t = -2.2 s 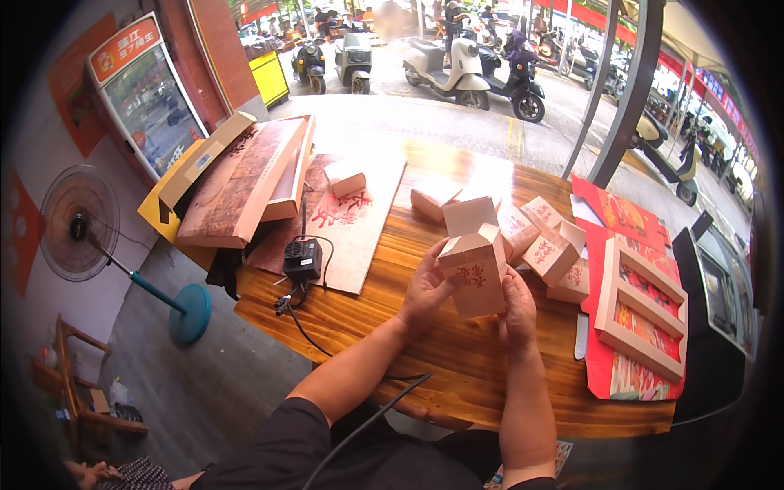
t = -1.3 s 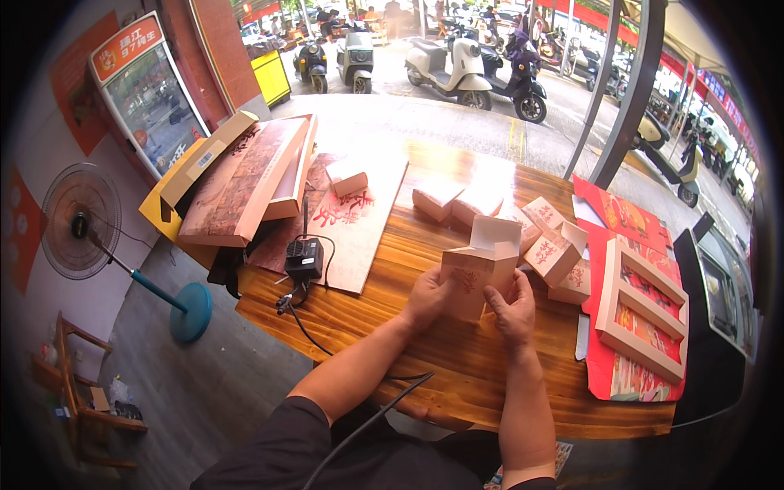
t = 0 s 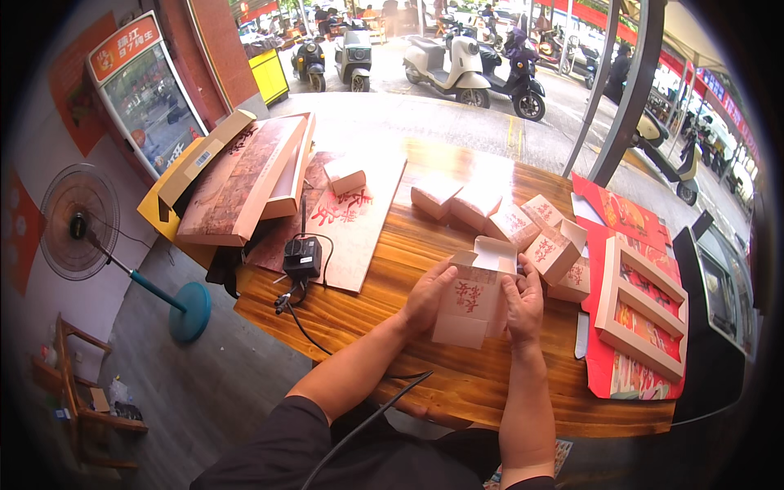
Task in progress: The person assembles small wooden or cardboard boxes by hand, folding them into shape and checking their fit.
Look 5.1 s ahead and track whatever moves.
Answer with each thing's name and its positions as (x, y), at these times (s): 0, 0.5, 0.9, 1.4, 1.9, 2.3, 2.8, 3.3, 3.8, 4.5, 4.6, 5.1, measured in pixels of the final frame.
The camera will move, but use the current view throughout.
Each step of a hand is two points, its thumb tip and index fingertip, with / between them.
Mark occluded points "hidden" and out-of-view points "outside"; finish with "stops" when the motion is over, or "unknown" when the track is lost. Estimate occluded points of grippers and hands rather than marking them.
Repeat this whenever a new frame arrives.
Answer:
small tan cardboard box with red lettering: (472, 294) (471, 297) (472, 300) (467, 302) (470, 303) (469, 304) (469, 309) (467, 310) (464, 308) (470, 311) stops
left hand: (452, 266)/(471, 257) (456, 273)/(469, 266) (456, 274)/(461, 273) (459, 279)/(453, 264) (464, 289)/(460, 253) (462, 284)/(464, 262) (459, 277)/(462, 268) (463, 282)/(464, 273) (458, 277)/(460, 272) (462, 281)/(460, 278) stops
right hand: (506, 276)/(514, 255) (497, 284)/(498, 265) (492, 287)/(503, 266) (490, 290)/(493, 277) (498, 286)/(503, 278) (496, 287)/(498, 281) (490, 289)/(493, 283) (481, 296)/(491, 280) (479, 296)/(486, 273) (489, 289)/(490, 266) stops

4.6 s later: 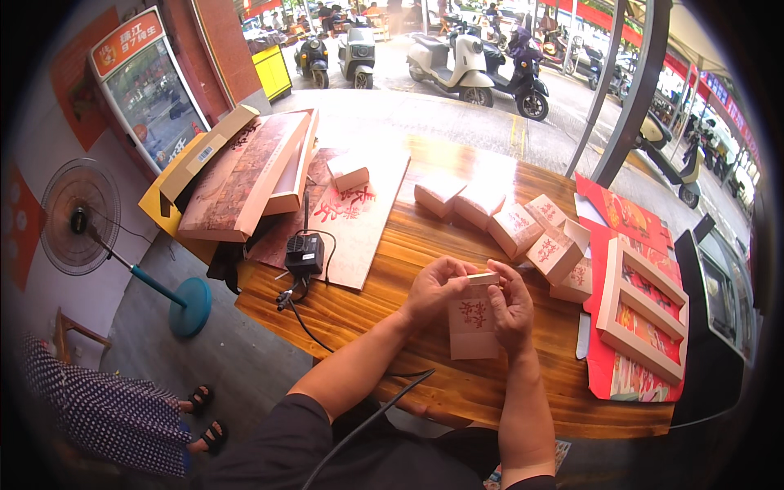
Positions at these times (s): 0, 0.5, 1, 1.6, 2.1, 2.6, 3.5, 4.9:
small tan cardboard box with red lettering: (474, 310) (475, 311) (486, 311) (478, 310) (480, 314) (460, 301) (456, 283) (475, 289)
left hand: (465, 279)/(463, 277) (466, 280)/(466, 277) (474, 292)/(478, 272) (468, 292)/(470, 270) (469, 290)/(473, 276) (449, 269)/(458, 268) (422, 249)/(450, 255) (461, 271)/(469, 261)
right hand: (492, 288)/(493, 264) (493, 287)/(494, 263) (505, 282)/(502, 262) (498, 282)/(493, 265) (502, 278)/(497, 275) (476, 283)/(477, 265) (475, 300)/(486, 265) (493, 282)/(495, 272)

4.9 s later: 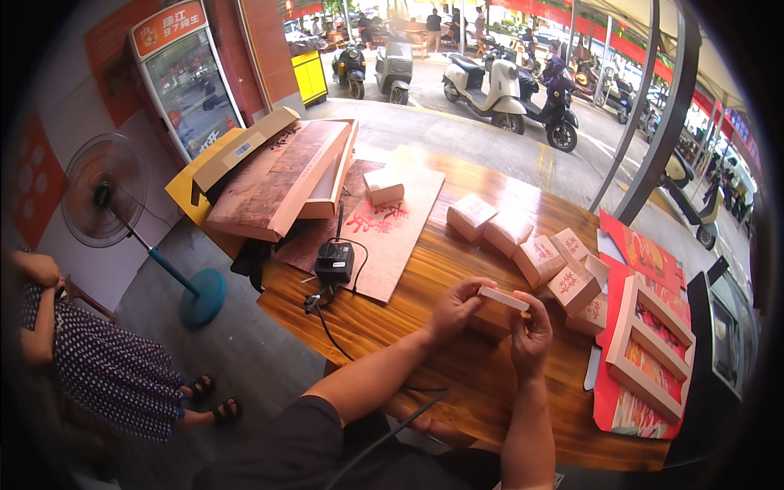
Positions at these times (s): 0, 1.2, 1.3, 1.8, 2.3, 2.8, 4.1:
left hand: (484, 294)/(493, 286) (497, 315)/(502, 290) (496, 314)/(500, 291) (493, 316)/(500, 290) (490, 307)/(498, 292) (489, 308)/(496, 292) (501, 306)/(506, 290)
right hand: (514, 309)/(517, 299) (504, 320)/(517, 301) (503, 321)/(516, 300) (507, 316)/(515, 302) (505, 316)/(512, 302) (511, 315)/(512, 302) (567, 314)/(576, 273)

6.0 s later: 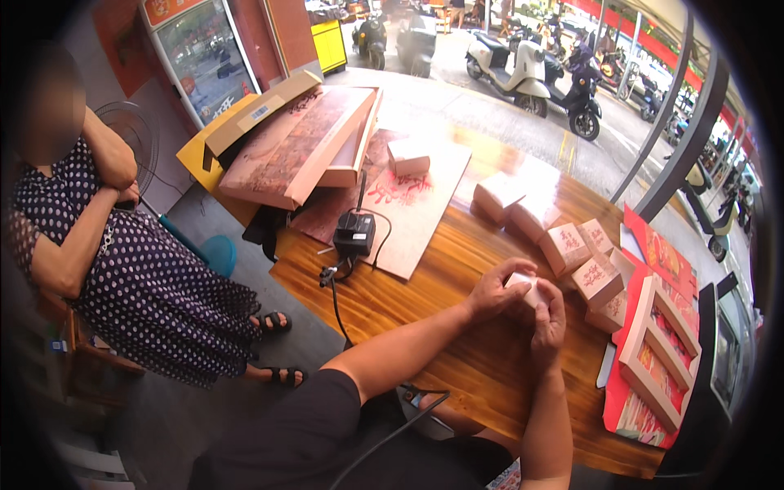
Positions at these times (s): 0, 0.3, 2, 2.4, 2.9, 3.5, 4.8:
small tan cardboard box with red lettering: (521, 295) (530, 297) (527, 295) (526, 292) (526, 292) (524, 292) (535, 284)

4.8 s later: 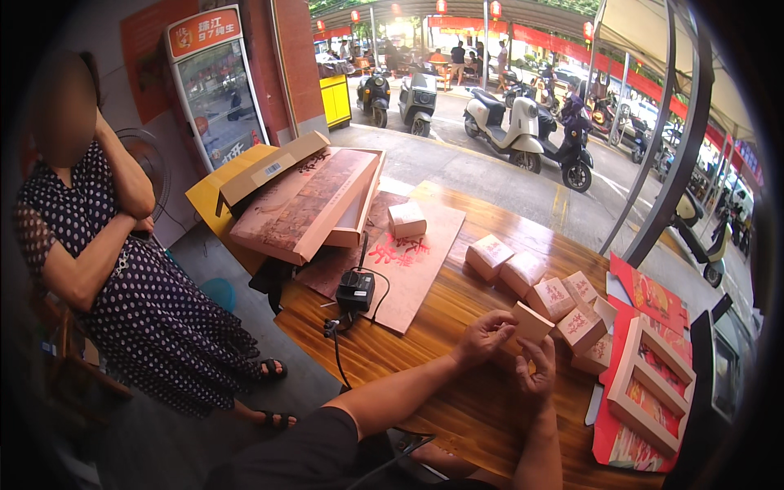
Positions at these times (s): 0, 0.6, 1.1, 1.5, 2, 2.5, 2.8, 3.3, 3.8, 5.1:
small tan cardboard box with red lettering: (521, 336) (518, 340) (516, 340) (509, 340) (519, 343) (521, 335) (513, 322) (519, 319) (522, 327) (519, 327)
left hand: (511, 329)/(516, 322) (514, 332)/(517, 325) (500, 321)/(504, 314) (497, 327)/(508, 319) (511, 338)/(515, 331) (514, 345)/(508, 297) (510, 323)/(510, 300) (510, 328)/(509, 293) (511, 337)/(510, 292) (507, 331)/(512, 295)
right hand: (520, 360)/(522, 342) (524, 362)/(525, 341) (522, 358)/(539, 330) (524, 352)/(527, 329) (527, 352)/(525, 341) (535, 347)/(547, 329) (529, 350)/(546, 327) (526, 347)/(536, 328) (534, 345)/(527, 337) (537, 346)/(542, 337)

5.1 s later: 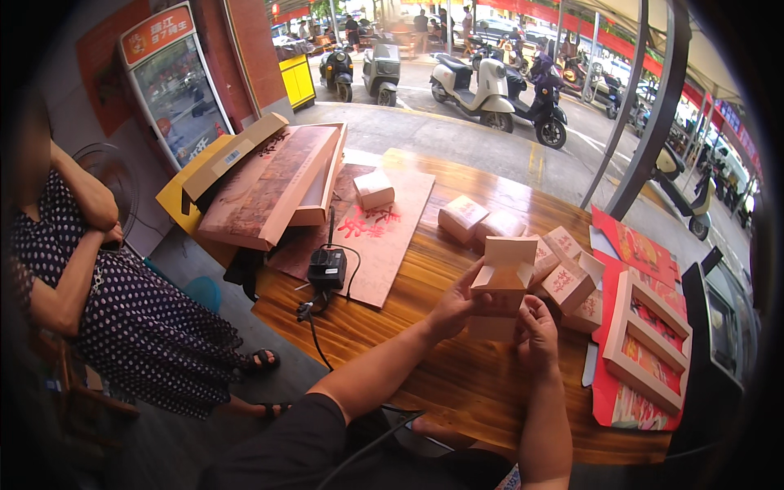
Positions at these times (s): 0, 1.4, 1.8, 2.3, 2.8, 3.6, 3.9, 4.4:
small tan cardboard box with red lettering: (501, 289) (509, 284) (502, 290) (505, 296) (502, 300) (506, 316) (502, 321) (498, 323)
left hand: (487, 295)/(490, 256) (493, 290)/(504, 259) (485, 278)/(499, 279) (494, 294)/(491, 258) (497, 299)/(476, 251) (501, 309)/(505, 288) (498, 302)/(500, 293) (496, 298)/(496, 279)
right hand: (522, 307)/(527, 297) (528, 309)/(532, 297) (531, 307)/(534, 295) (507, 316)/(525, 290) (514, 317)/(514, 297) (522, 318)/(527, 298) stops

